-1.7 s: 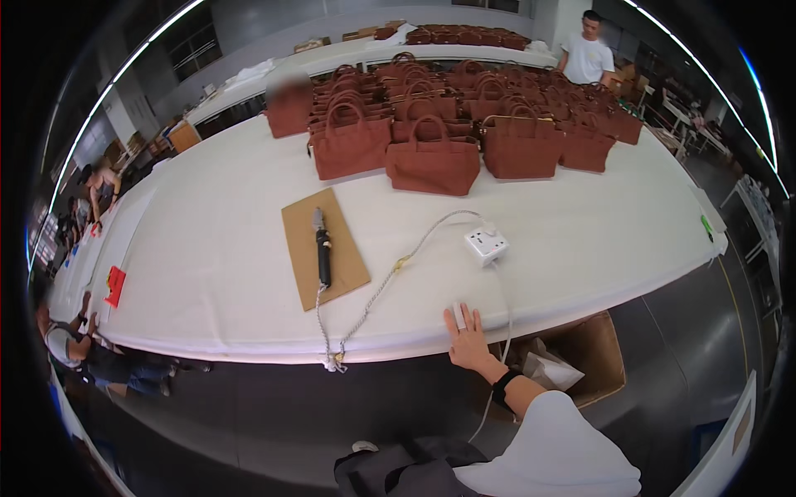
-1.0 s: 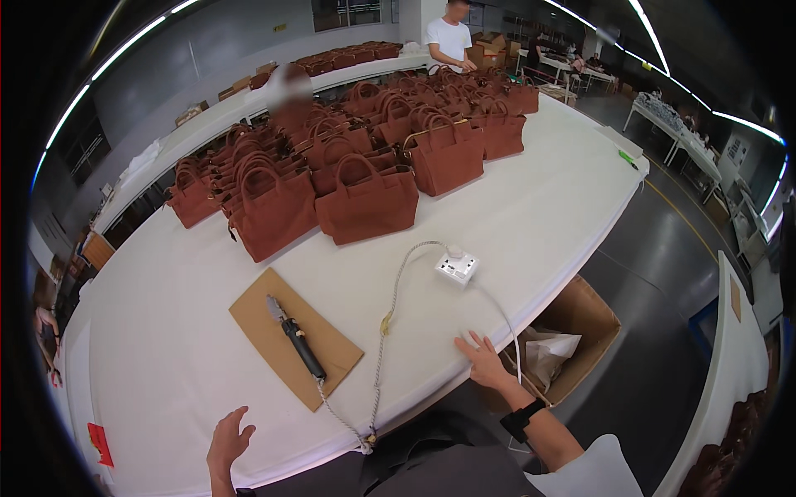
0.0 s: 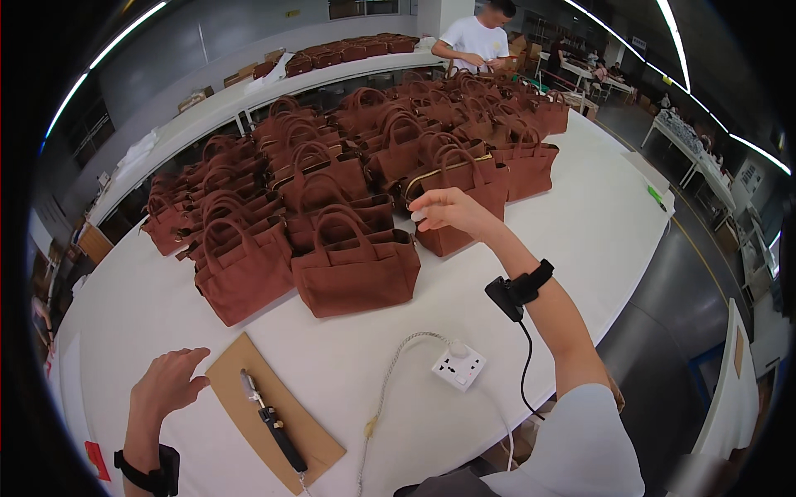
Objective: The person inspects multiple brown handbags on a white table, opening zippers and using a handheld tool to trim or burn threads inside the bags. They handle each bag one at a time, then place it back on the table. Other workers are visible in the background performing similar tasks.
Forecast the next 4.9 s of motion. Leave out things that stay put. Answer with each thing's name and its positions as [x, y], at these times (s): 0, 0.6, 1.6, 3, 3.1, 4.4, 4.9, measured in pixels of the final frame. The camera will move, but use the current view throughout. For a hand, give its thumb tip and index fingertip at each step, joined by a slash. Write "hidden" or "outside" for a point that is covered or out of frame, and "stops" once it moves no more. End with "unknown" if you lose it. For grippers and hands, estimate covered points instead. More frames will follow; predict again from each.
brown handbag: [231, 231] [231, 231] [231, 231] [250, 232] [252, 232] hidden hidden
brown handbag: hidden [226, 218] [226, 218] [252, 216] [253, 216] hidden hidden
brown handbag: hidden [222, 202] [222, 202] [246, 205] [247, 205] hidden hidden
brown handbag: [356, 276] [356, 276] [356, 276] [356, 276] [356, 277] [223, 354] [193, 488]
brown handbag: [340, 221] [340, 221] [340, 221] [340, 221] [320, 230] hidden [117, 445]
brown handbag: [323, 183] [323, 183] [323, 183] [303, 197] [303, 198] hidden [96, 412]
brown handbag: hidden [306, 163] [306, 163] [303, 178] [303, 179] hidden [88, 322]
left hand: [203, 385]/[202, 355] [212, 286]/[208, 249] [219, 220]/[213, 174] [215, 221]/[212, 203] [215, 221]/[212, 203] unknown
right hand: [424, 210]/[414, 210] [347, 158]/[348, 150] [304, 130]/[316, 134] [340, 225]/[297, 183] [344, 224]/[301, 184] [161, 178]/[131, 143] unknown

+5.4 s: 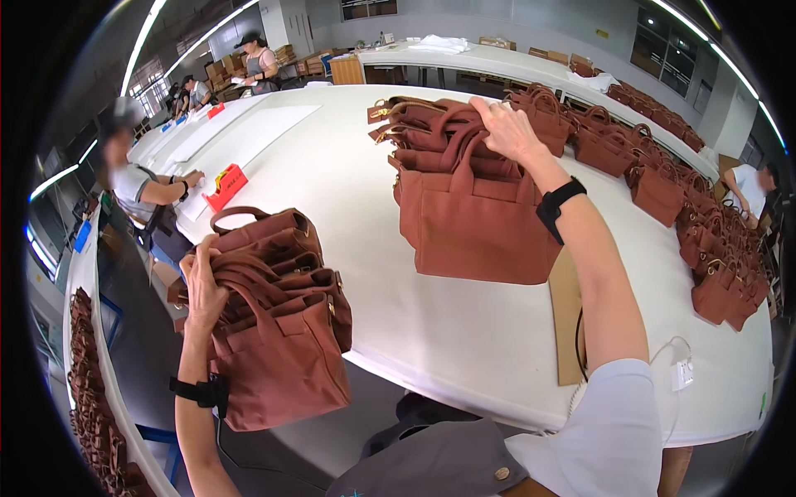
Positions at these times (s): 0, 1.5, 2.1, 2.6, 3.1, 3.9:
brown handbag: [284, 367] [330, 230] [311, 213] [305, 223] [314, 243] [321, 244]
brown handbag: [286, 292] [352, 194] [336, 204] stops
brown handbag: [276, 263] [353, 170] [333, 178] stops
brown handbag: [264, 236] [352, 155] [343, 156] stops
brown handbag: [479, 227] [456, 242] stops
brown handbag: [448, 162] [456, 193] stops
brown handbag: [433, 134] [460, 160] stops
brown handbag: [423, 112] [448, 145] stops
left hand: [217, 279]/[215, 235] [317, 162]/[330, 132] [302, 241]/[313, 227] [316, 207]/[328, 215] [338, 221]/[349, 222] [237, 227]/[244, 226]
right hand: [493, 128]/[479, 103] [459, 286]/[453, 285] [487, 256]/[472, 232] [382, 208]/[393, 207] [369, 225]/[371, 218] [380, 221]/[382, 219]

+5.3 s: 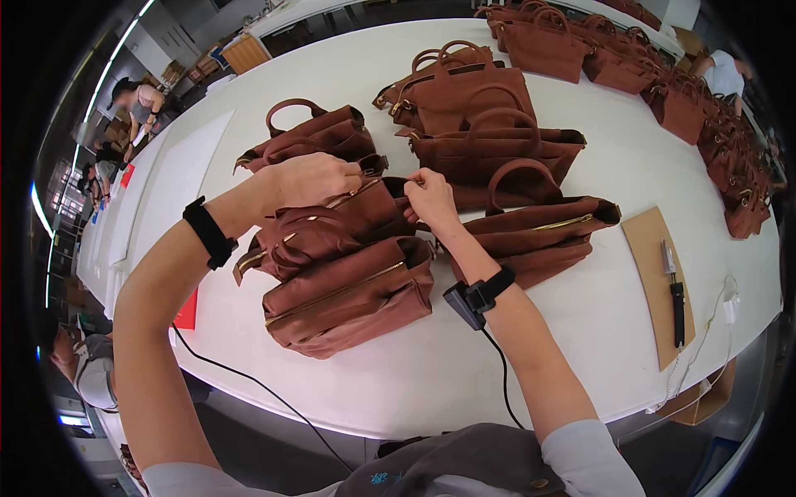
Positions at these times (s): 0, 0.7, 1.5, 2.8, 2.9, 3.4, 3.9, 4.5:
brown handbag: [333, 230] [321, 242] stops
brown handbag: [354, 174] [354, 174] [339, 204] [325, 205] [325, 204] [310, 192] stops
brown handbag: [308, 140] [308, 140] [308, 140] [308, 140] [308, 140] [308, 154] [305, 155] [304, 161]
left hand: [340, 194]/[345, 186] [329, 225]/[335, 215] [329, 185]/[348, 174] [241, 238]/[250, 226] [233, 237]/[240, 227] [308, 132]/[323, 122] [351, 133]/[363, 125] [317, 158]/[321, 152]
right hand: [408, 184]/[406, 183] [388, 193]/[400, 194] [381, 159]/[390, 156] [398, 159]/[404, 162] [406, 159]/[411, 158] [347, 123]/[365, 126] [360, 136]/[365, 125] [370, 130]/[367, 133]

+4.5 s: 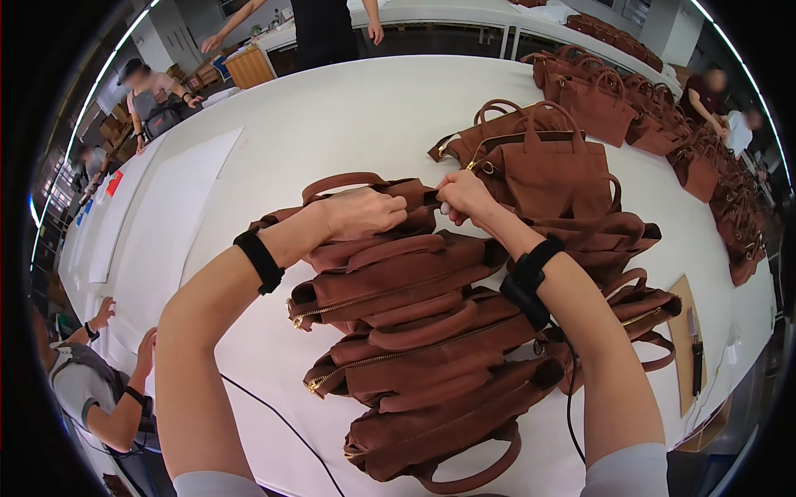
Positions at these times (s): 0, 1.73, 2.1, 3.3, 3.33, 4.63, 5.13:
brown handbag: [361, 224] [389, 195] stops
brown handbag: [622, 329] [609, 335] [596, 332] [633, 368] stops
brown handbag: [591, 248] [591, 248] [591, 248] [604, 257] [594, 255] [597, 282] [599, 290]
left hand: [384, 225]/[390, 218] [636, 337]/[641, 331] [636, 315]/[639, 304] [602, 237]/[608, 208] [607, 259]/[608, 235] [639, 285]/[642, 280] [632, 282]/[639, 279]
right hand: [447, 195]/[441, 197] [664, 318]/[665, 300] [654, 300]/[647, 301] [653, 221]/[647, 228] [647, 228]/[642, 229] [651, 271]/[643, 263] [653, 278]/[647, 257]

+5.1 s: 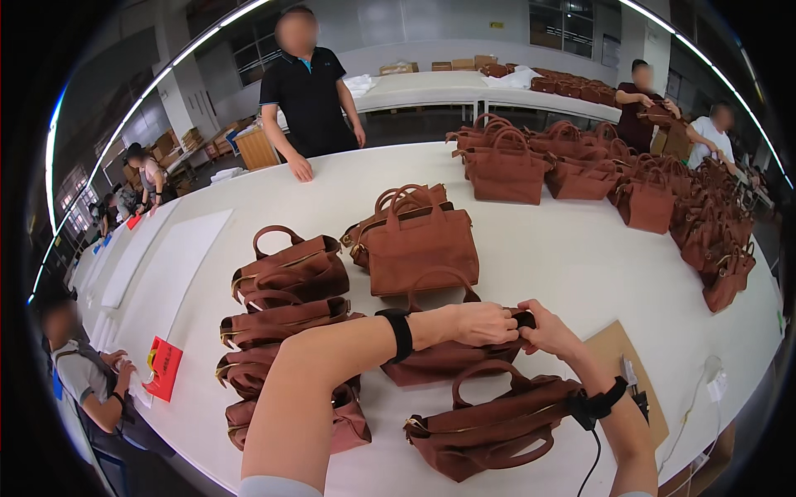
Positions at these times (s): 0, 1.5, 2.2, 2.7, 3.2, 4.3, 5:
brown handbag: [450, 345] [457, 364] stops
brown handbag: [420, 251] [434, 260] [445, 301] [454, 297] [451, 297] [456, 299] [447, 323]
brown handbag: [392, 214] [392, 214] [392, 214] [392, 214] [415, 253] [440, 234] [436, 274]
left hand: [492, 337]/[501, 333] [400, 252]/[391, 230] [416, 282]/[412, 286] [417, 260]/[420, 258] [393, 261]/[368, 251] [414, 226]/[415, 210] [342, 337]/[365, 296]
right hand: [524, 331]/[523, 310] [466, 237]/[466, 210] [526, 318]/[511, 305] [526, 319]/[514, 311] [524, 321]/[511, 312] [528, 322]/[520, 302] [635, 398]/[634, 387]

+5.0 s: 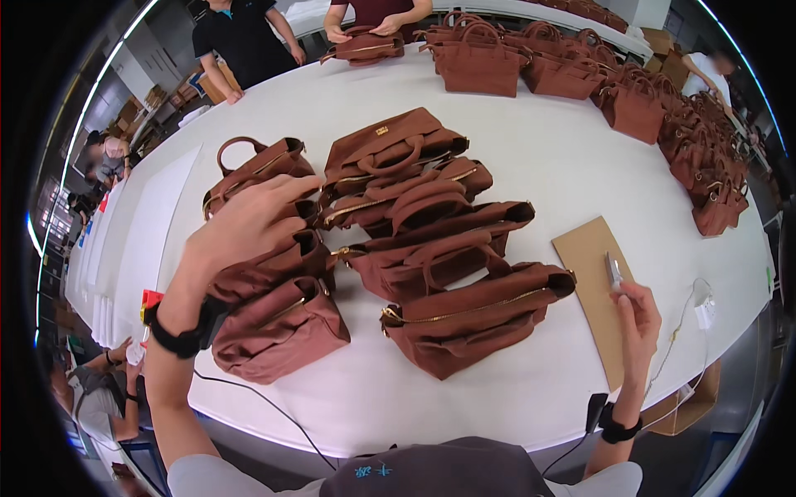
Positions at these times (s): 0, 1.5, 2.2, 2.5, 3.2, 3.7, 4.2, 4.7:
brown handbag: [280, 332] [315, 309] [328, 275] [275, 307] [363, 411] [382, 420] [374, 404] [380, 412]
brown handbag: [271, 267] [309, 261] [324, 214] [297, 232] stops
brown handbag: [280, 224] [291, 219] [304, 177] [279, 191] stops
brown handbag: [255, 178] [261, 179] [283, 144] [266, 163] [266, 163] [266, 163] hidden hidden
brown handbag: [476, 317] [463, 275] [455, 211] [459, 230] stops
brown handbag: [433, 252] [433, 221] [423, 161] [418, 180] [418, 180] [418, 180] hidden hidden
brown handbag: [408, 199] [399, 184] [407, 125] [392, 143] [392, 143] hidden hidden hidden
brown handbag: [392, 147] [368, 141] [369, 97] [366, 108] [366, 108] hidden hidden hidden
left hand: [298, 224]/[318, 178] [231, 241]/[249, 229] [242, 198]/[245, 190] [239, 239]/[233, 218] [327, 381]/[330, 370] [339, 400]/[339, 387] [343, 389]/[346, 370] [339, 396]/[341, 374]
right hand: [622, 298]/[622, 286] [432, 318]/[473, 290] [433, 256]/[477, 238] [310, 275]/[305, 249] [386, 389]/[381, 376] [410, 411]/[398, 389] [391, 406]/[378, 397] [359, 367]/[355, 363]

